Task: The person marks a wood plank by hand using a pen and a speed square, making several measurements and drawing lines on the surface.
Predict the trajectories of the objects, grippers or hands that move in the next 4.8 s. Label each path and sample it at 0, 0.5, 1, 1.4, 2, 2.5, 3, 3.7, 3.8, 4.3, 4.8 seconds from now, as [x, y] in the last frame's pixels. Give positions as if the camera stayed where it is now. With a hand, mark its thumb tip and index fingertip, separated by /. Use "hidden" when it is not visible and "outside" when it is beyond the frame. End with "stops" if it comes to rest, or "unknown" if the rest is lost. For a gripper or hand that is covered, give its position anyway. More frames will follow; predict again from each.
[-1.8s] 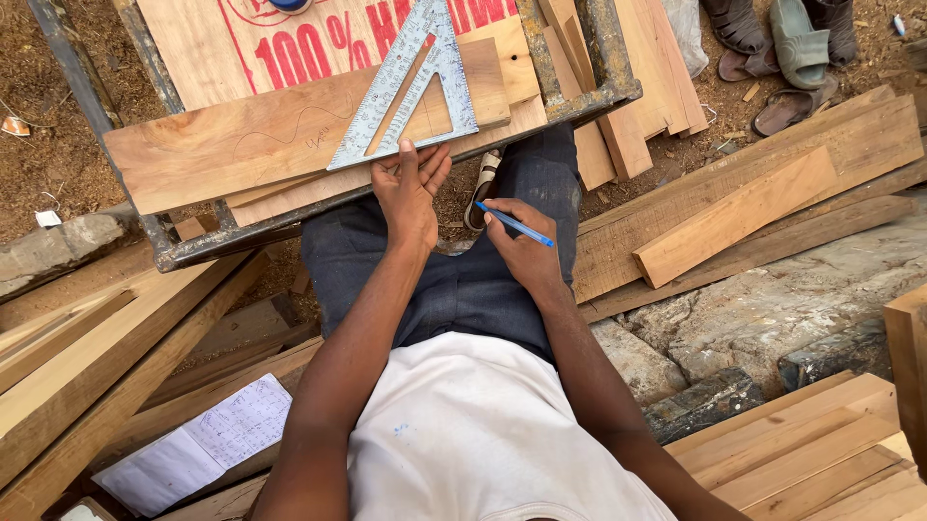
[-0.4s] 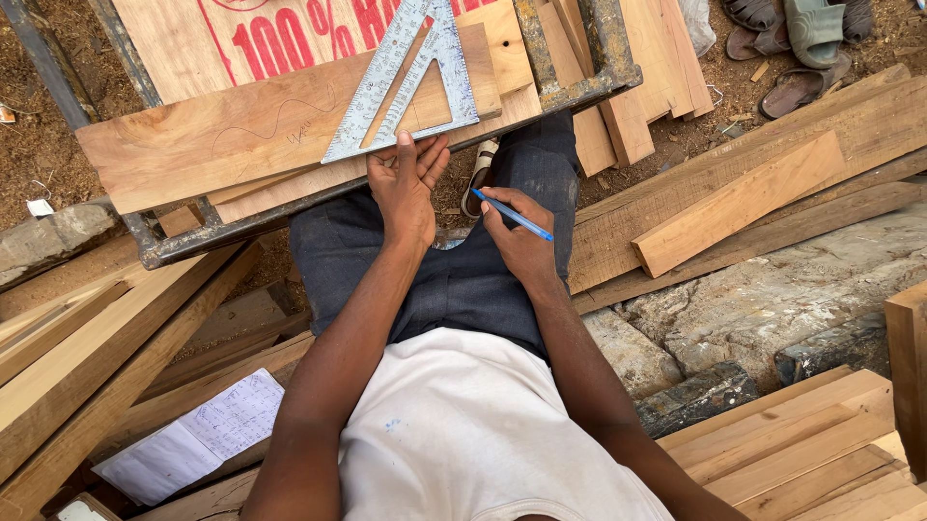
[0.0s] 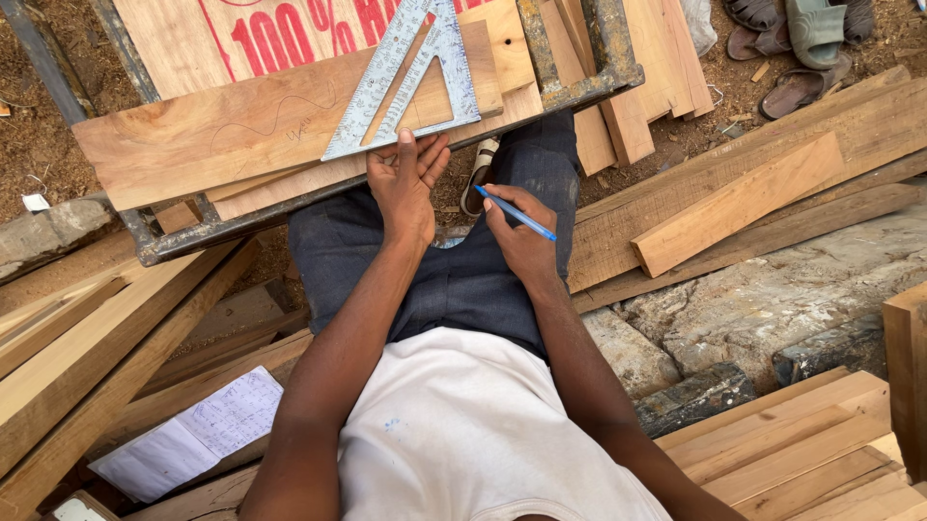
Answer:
silver triangular speed square: [414, 85] [406, 81] [400, 72] [399, 73] [399, 76] [401, 77] [401, 75] [316, 111] [292, 119] [286, 122] [311, 109]
blue ballpoint pen: [514, 213] [532, 120] [475, 55] [472, 64] [499, 132] [531, 108] [476, 49] [541, 169] [516, 118] [475, 78] [436, 210]
left hand: [406, 130]/[404, 140] [398, 127]/[402, 138] [400, 128]/[401, 138] [397, 128]/[402, 137] [394, 129]/[400, 138] [395, 130]/[399, 140] [396, 127]/[402, 136] [313, 162]/[322, 171] [294, 171]/[301, 181] [286, 172]/[299, 178] [301, 163]/[319, 169]
right hand: [487, 202]/[487, 189] [507, 108]/[507, 85] [459, 51]/[461, 27] [455, 60]/[453, 40] [473, 131]/[475, 117] [508, 88]/[506, 64] [456, 43]/[452, 25] [509, 155]/[509, 139] [485, 111]/[485, 94] [447, 85]/[449, 71] [407, 205]/[395, 188]

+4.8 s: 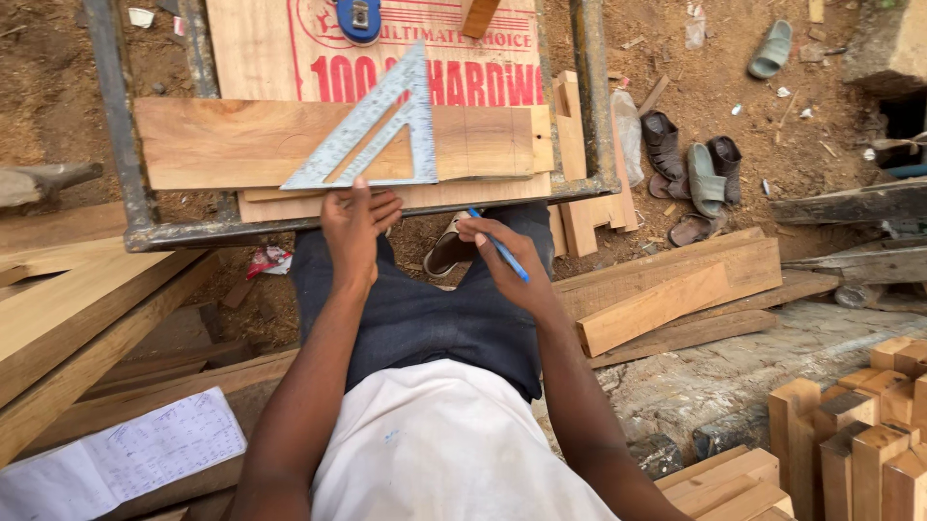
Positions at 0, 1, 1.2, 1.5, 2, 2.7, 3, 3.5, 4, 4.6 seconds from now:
silver triangular speed square: [381, 137] [471, 119] [416, 150] [392, 149] [367, 132] [348, 128] [349, 128] [347, 126] [347, 131] [335, 112]
blue ballpoint pen: [500, 246] [500, 191] [450, 219] [443, 230] [472, 206] [450, 178] [453, 176] [453, 174] [457, 155] [299, 153]
brown wood plank with pen marks: [336, 143] [386, 131] [399, 139] [380, 144] stops
left hand: [359, 181]/[362, 191] [218, 165]/[207, 158] [242, 188]/[213, 168] [393, 222]/[399, 190] [383, 193]/[387, 173] [395, 195]/[394, 172] [395, 195]/[394, 172] [400, 189]/[395, 174] [399, 190]/[394, 167] [400, 193]/[400, 173]
right hand: [476, 237]/[465, 220] [482, 170]/[495, 142] [429, 192]/[432, 177] [413, 204]/[401, 196] [436, 202]/[449, 175] [422, 179]/[428, 169] [420, 179]/[429, 168] [421, 178]/[428, 167] [433, 146]/[416, 124] [279, 186]/[294, 178]

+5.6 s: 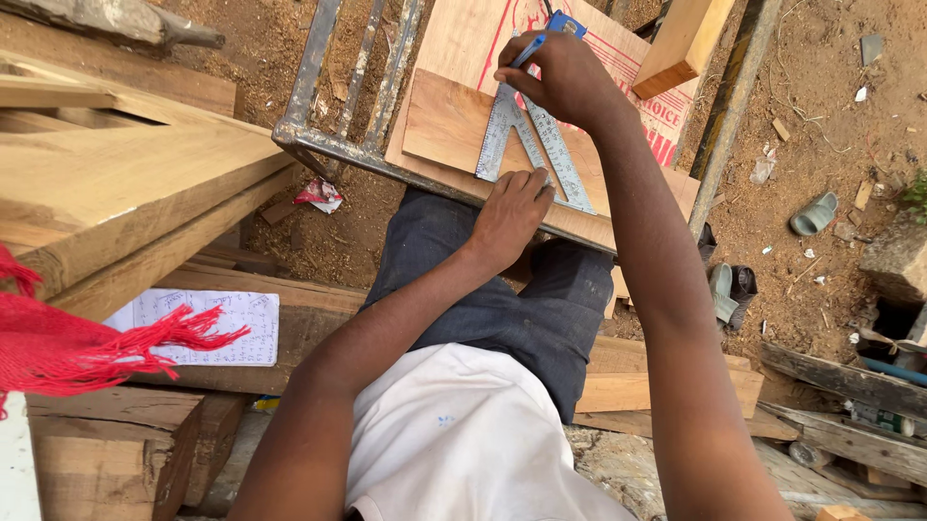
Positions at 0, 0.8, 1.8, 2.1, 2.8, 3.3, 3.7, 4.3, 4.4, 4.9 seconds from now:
silver triangular speed square: [527, 137] [506, 121] [507, 111] [505, 108] [504, 150] [510, 120] [503, 126] [330, 141] [322, 130] [255, 178]
blue ballpoint pen: [526, 54] [565, 203] [489, 99] [468, 109] [495, 61] [486, 124] [518, 117] [584, 192] [559, 181] [556, 148]
brown wood plank with pen marks: [547, 159] [547, 159] [547, 159] [547, 159] [547, 159] [547, 159] [547, 159] [559, 170] [558, 170] [582, 173]
left hand: [533, 210]/[547, 187] [524, 202]/[529, 191] [520, 195]/[521, 194] [518, 195]/[519, 193] [509, 208]/[524, 194] [519, 204]/[531, 193] [515, 204]/[531, 190] [373, 210]/[353, 200] [368, 203]/[345, 195] [318, 244]/[293, 236]
right hand: [498, 75]/[506, 69] [540, 203]/[548, 189] [463, 121]/[463, 130] [450, 135]/[461, 131] [463, 76]/[465, 80] [462, 126]/[461, 120] [480, 107]/[463, 90] [552, 215]/[595, 161] [525, 209]/[567, 145] [497, 183]/[541, 110]

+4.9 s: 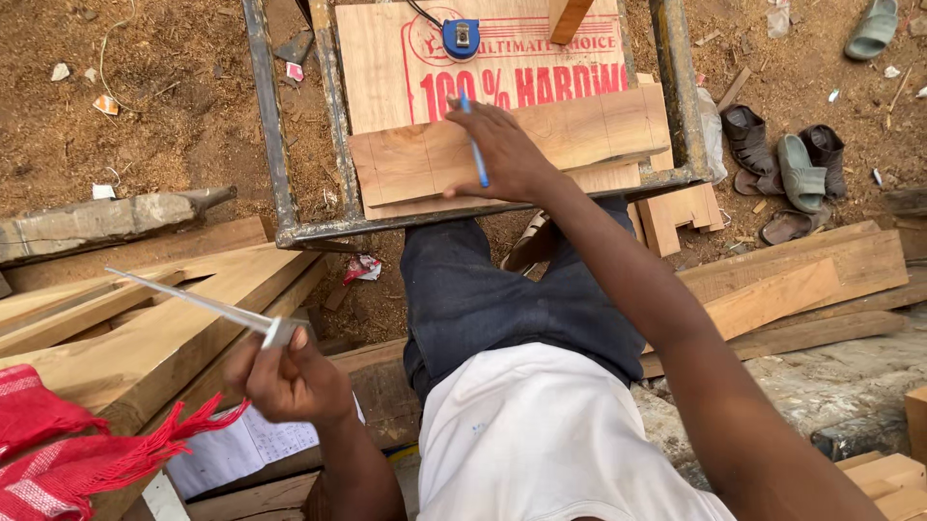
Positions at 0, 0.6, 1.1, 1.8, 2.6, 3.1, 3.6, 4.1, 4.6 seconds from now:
silver triangular speed square: [229, 313] [216, 352] [306, 272] [525, 140] [531, 141] [529, 140] [529, 139] [527, 139] [549, 141]
blue ballpoint pen: [474, 140] [590, 170] [673, 191] [639, 202] [636, 198] [634, 199] [640, 201] [603, 152] [632, 259]
brown wood plank with pen marks: [510, 145] [498, 63] [530, 159] [479, 148] [473, 143] stops
left hand: [299, 333]/[279, 337] [296, 371]/[276, 373] [352, 319]/[310, 307] [487, 202]/[476, 212] [546, 191]/[556, 176] [550, 187]/[554, 176] [549, 186]/[554, 175] [544, 186]/[551, 177] [567, 190]/[575, 179]
right hand: [443, 198]/[441, 120] [606, 28]/outside [669, 161]/[694, 159] [612, 186]/[631, 173] [608, 185]/[629, 171] [606, 185]/[627, 170] [634, 170]/[634, 147] [593, 146]/[584, 139] [623, 247]/[614, 237]

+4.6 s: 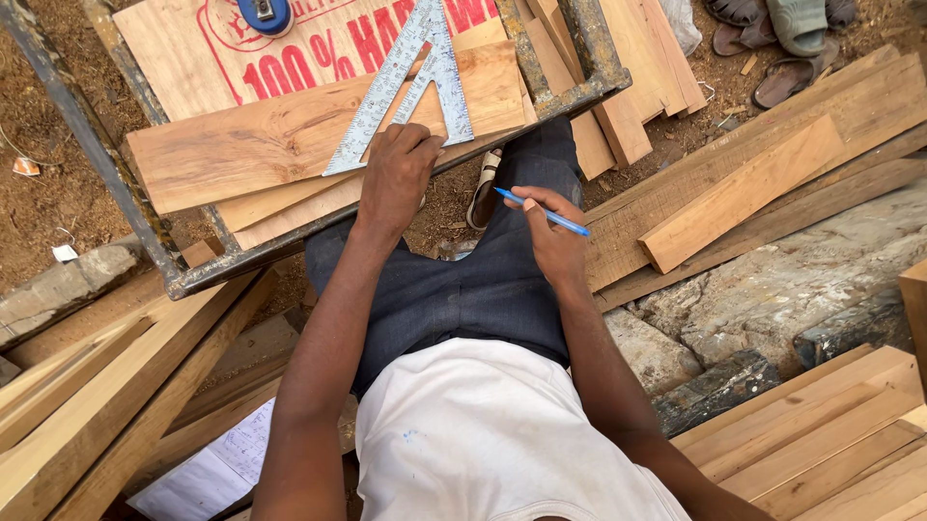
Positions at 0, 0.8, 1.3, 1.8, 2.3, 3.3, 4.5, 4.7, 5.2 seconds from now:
silver triangular speed square: [410, 95] [446, 84] [439, 83] [468, 58] [326, 152] [310, 123] [316, 116] [312, 115] [306, 121]
blue ballpoint pen: [542, 211] [560, 103] [513, 49] [583, 187] [418, 181] [398, 133] [207, 131] [237, 146] [180, 109]
left hand: [438, 153]/[443, 139] [471, 141]/[480, 123] [468, 133]/[474, 120] [452, 122]/[450, 108] [347, 220]/[348, 217] [349, 182]/[344, 174] [356, 172]/[348, 156] [353, 173]/[344, 156] [350, 180]/[347, 171]
right hand: [527, 200]/[516, 190] [542, 87]/[536, 73] [497, 47]/[496, 34] [553, 167]/[547, 139] [408, 198]/[396, 180] [382, 164]/[362, 136] [228, 181]/[237, 160] [243, 175]/[250, 158] [182, 147]/[179, 140]

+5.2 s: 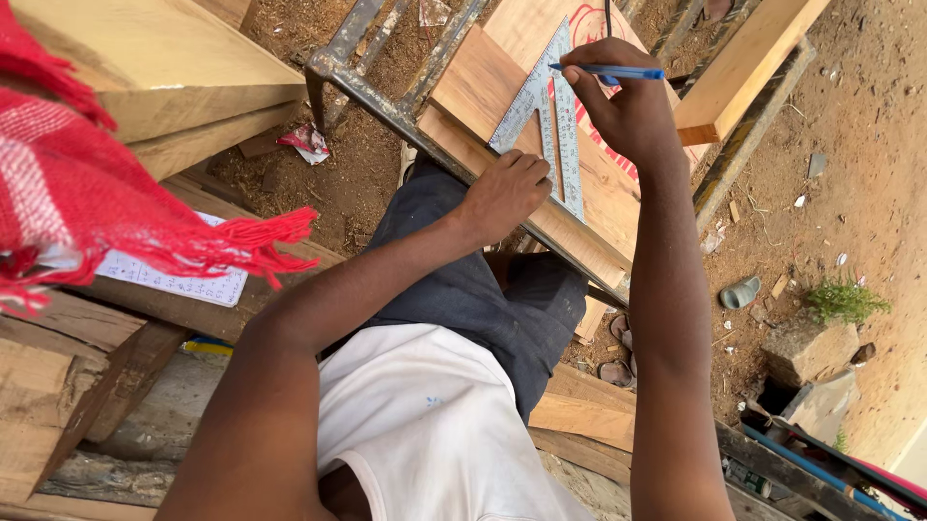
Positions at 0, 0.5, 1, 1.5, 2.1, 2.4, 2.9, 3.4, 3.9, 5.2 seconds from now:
silver triangular speed square: [547, 127] [518, 96] [522, 89] [524, 106] [511, 115] [517, 114] [412, 62] [370, 79] [352, 91] [407, 63]
blue ballpoint pen: [608, 71] [536, 91] [509, 90] [515, 59] [543, 15] [608, 91] [540, 110] [525, 101] [541, 213] [666, 288]
left hand: [533, 194]/[537, 187] [508, 177]/[511, 172] [511, 175]/[510, 173] [510, 177]/[513, 173] [503, 176]/[511, 170] [503, 176]/[514, 170] [410, 130]/[413, 112] [363, 130]/[359, 113] [349, 117]/[332, 97] [409, 104]/[387, 81]
right hand: [565, 70]/[564, 62] [500, 99]/[499, 86] [471, 104]/[475, 100] [479, 83]/[483, 82] [512, 32]/[515, 26] [571, 81]/[571, 74] [512, 101]/[514, 93] [495, 98]/[496, 91] [521, 202]/[519, 188] [652, 269]/[654, 267]

